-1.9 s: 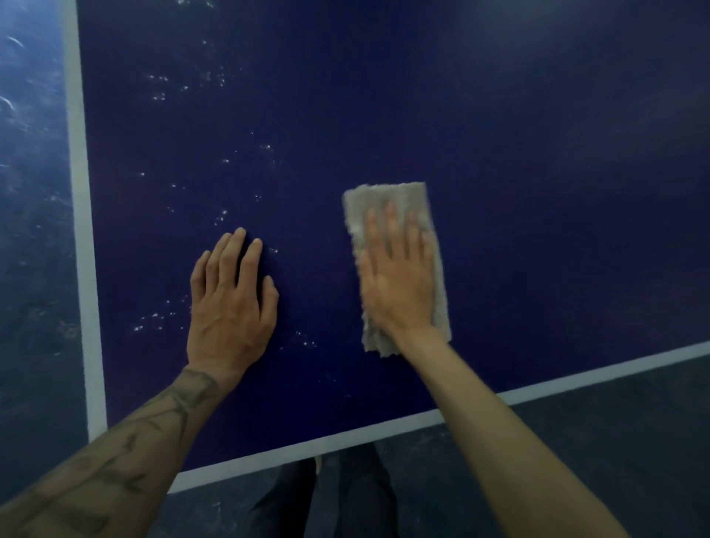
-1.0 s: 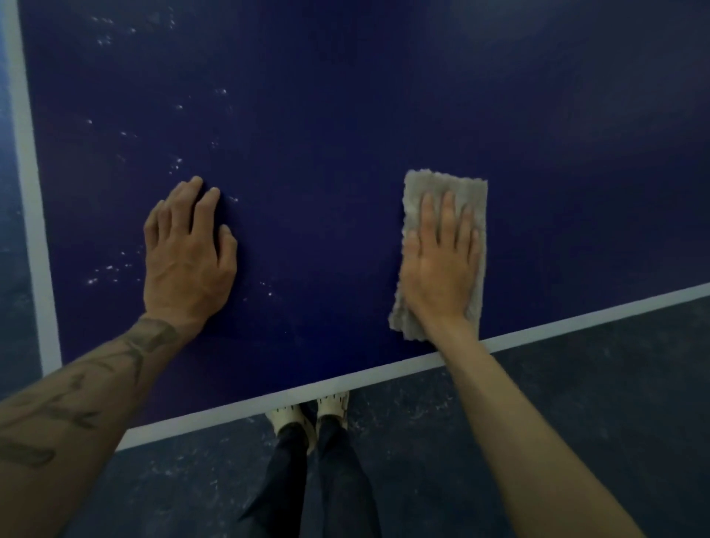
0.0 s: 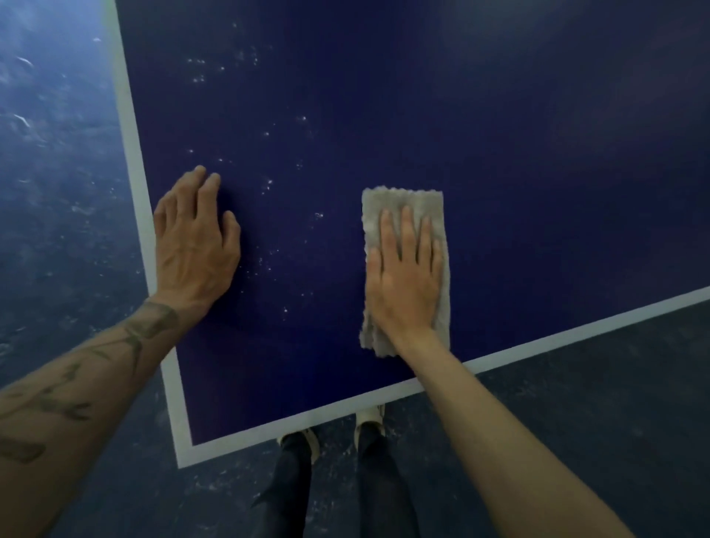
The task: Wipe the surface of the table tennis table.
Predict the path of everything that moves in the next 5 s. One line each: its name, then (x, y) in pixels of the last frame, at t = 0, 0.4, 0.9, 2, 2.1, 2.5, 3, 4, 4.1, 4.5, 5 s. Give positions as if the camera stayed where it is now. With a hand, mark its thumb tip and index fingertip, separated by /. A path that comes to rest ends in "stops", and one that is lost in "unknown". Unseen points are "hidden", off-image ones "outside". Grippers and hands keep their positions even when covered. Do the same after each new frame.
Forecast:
light gray cleaning cloth: (405, 270) (358, 277) (352, 215) (324, 64) (288, 70) (294, 29) outside outside (161, 6) outside (205, 28)
left hand: (223, 212)/(208, 177) (220, 180)/(206, 149) (215, 181)/(206, 147) (200, 131)/(176, 99) (200, 130)/(175, 99) (201, 133)/(177, 101) stops
right hand: (379, 248)/(397, 209) (326, 257)/(337, 216) (323, 198)/(331, 158) (293, 42)/(304, 4) (251, 51)/(258, 11) (260, 5)/outside outside outside (116, 3)/outside outside (166, 29)/outside

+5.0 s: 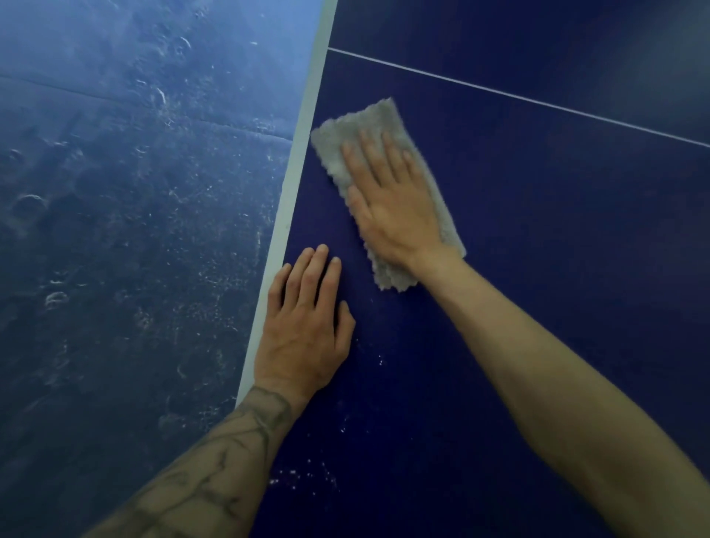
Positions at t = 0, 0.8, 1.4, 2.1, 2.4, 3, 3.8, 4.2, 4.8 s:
light gray cleaning cloth: (389, 193) (488, 288) (474, 259) (342, 330) (338, 259) (330, 384) (421, 272) (423, 399) (425, 452)
left hand: (337, 302)/(328, 257) (297, 372)/(292, 329) (296, 371)/(291, 328) (291, 375)/(291, 336) (268, 432)/(266, 391) (265, 433)/(267, 391) (269, 432)/(269, 391) (267, 434)/(267, 392) (265, 434)/(266, 399)
right hand: (351, 186)/(349, 137) (461, 263)/(480, 218) (446, 232)/(470, 190) (306, 328)/(293, 281) (297, 248)/(300, 197) (294, 379)/(281, 328) (393, 248)/(411, 202) (392, 383)/(391, 333) (401, 421)/(429, 373)

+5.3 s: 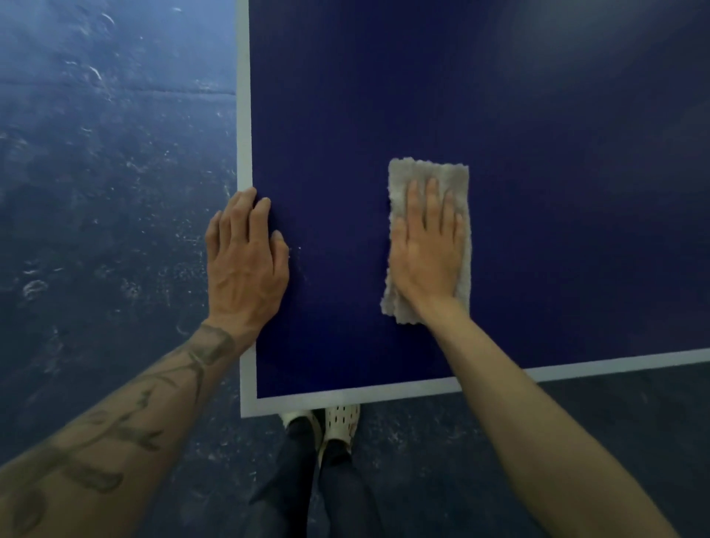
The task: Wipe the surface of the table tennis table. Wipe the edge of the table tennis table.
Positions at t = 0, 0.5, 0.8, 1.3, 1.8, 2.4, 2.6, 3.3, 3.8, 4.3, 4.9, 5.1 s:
light gray cleaning cloth: (427, 241) (411, 311) (410, 340) (323, 278) (298, 251) (281, 358) (275, 375) (388, 351) (363, 348) (217, 427) (194, 498) (222, 520)
left hand: (270, 233)/(260, 203) (280, 296)/(267, 265) (279, 295)/(266, 264) (261, 307)/(251, 275) (244, 336)/(242, 306) (220, 364)/(230, 352) (226, 386)/(244, 382) (246, 376)/(240, 352) (250, 400)/(242, 369) (211, 443)/(232, 443) (191, 533)/(172, 455) (206, 523)/(203, 501)
right hand: (403, 216)/(421, 177) (380, 289)/(398, 246) (378, 327)/(386, 281) (286, 273)/(284, 227) (260, 247)/(251, 202) (240, 363)/(241, 312) (246, 386)/(251, 339) (367, 321)/(397, 283) (343, 346)/(353, 306) (219, 456)/(205, 418) (210, 520)/(223, 472) (230, 526)/(235, 517)

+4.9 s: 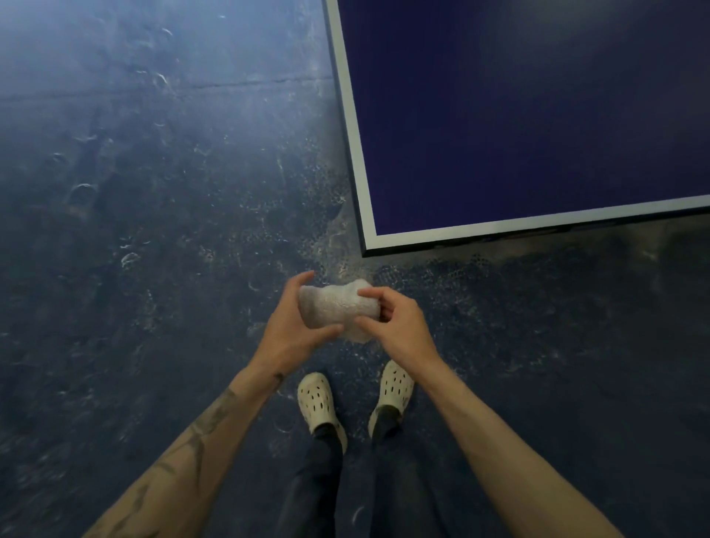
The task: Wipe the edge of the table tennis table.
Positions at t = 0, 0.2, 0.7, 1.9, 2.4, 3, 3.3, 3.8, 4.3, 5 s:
light gray cleaning cloth: (339, 307) (367, 311) (430, 300) (477, 313) (409, 263) (388, 254) (462, 246) (519, 238) (532, 238) (622, 222)
left hand: (342, 328)/(318, 279) (354, 317)/(348, 305) (427, 288)/(411, 290) (483, 291)/(471, 293) (468, 185)/(485, 185) (524, 192)/(537, 187) (535, 192)/(550, 182) (532, 196)/(555, 178) (531, 197)/(559, 178) (624, 193)/(643, 181)
right hand: (354, 321)/(356, 291) (375, 312)/(380, 301) (442, 300)/(445, 299) (472, 318)/(489, 301) (406, 277)/(426, 259) (387, 257)/(389, 250) (463, 248)/(463, 244) (518, 236)/(518, 233) (530, 235)/(532, 233) (623, 220)/(622, 220)

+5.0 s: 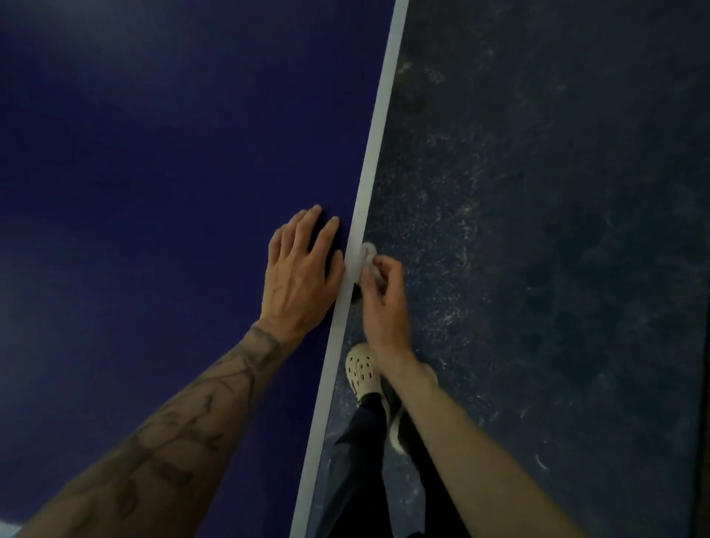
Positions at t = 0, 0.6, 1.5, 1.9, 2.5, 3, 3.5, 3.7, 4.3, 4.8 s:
light gray cleaning cloth: (366, 264) (384, 184) (404, 77) (407, 59) (418, 4) outside outside outside outside outside
left hand: (334, 249)/(327, 216) (366, 109)/(358, 78) (360, 106)/(353, 70) (361, 106)/(354, 70) (370, 41)/(363, 10) outside outside outside outside outside
right hand: (363, 265)/(364, 259) (383, 183)/(381, 180) (401, 79)/(400, 79) (403, 60)/(402, 62) (413, 5)/outside outside outside outside outside outside

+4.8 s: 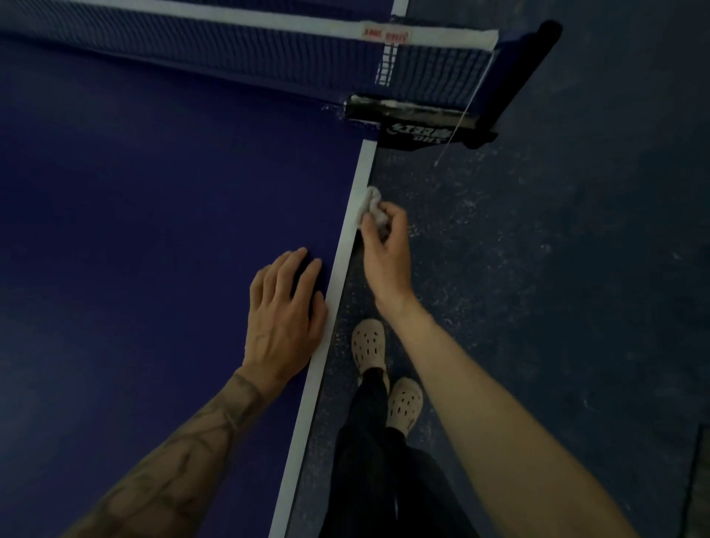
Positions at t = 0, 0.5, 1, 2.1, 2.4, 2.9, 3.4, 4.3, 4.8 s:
light gray cleaning cloth: (373, 210) (388, 155) (399, 132) (412, 41) (406, 56) outside outside outside outside
left hand: (314, 288)/(309, 257) (340, 169)/(336, 142) (351, 143)/(347, 116) outside outside outside outside outside outside
right hand: (366, 214)/(370, 207) (381, 151)/(384, 148) (397, 128)/(401, 118) (412, 40)/(414, 45) (405, 62)/(410, 61) outside outside outside outside

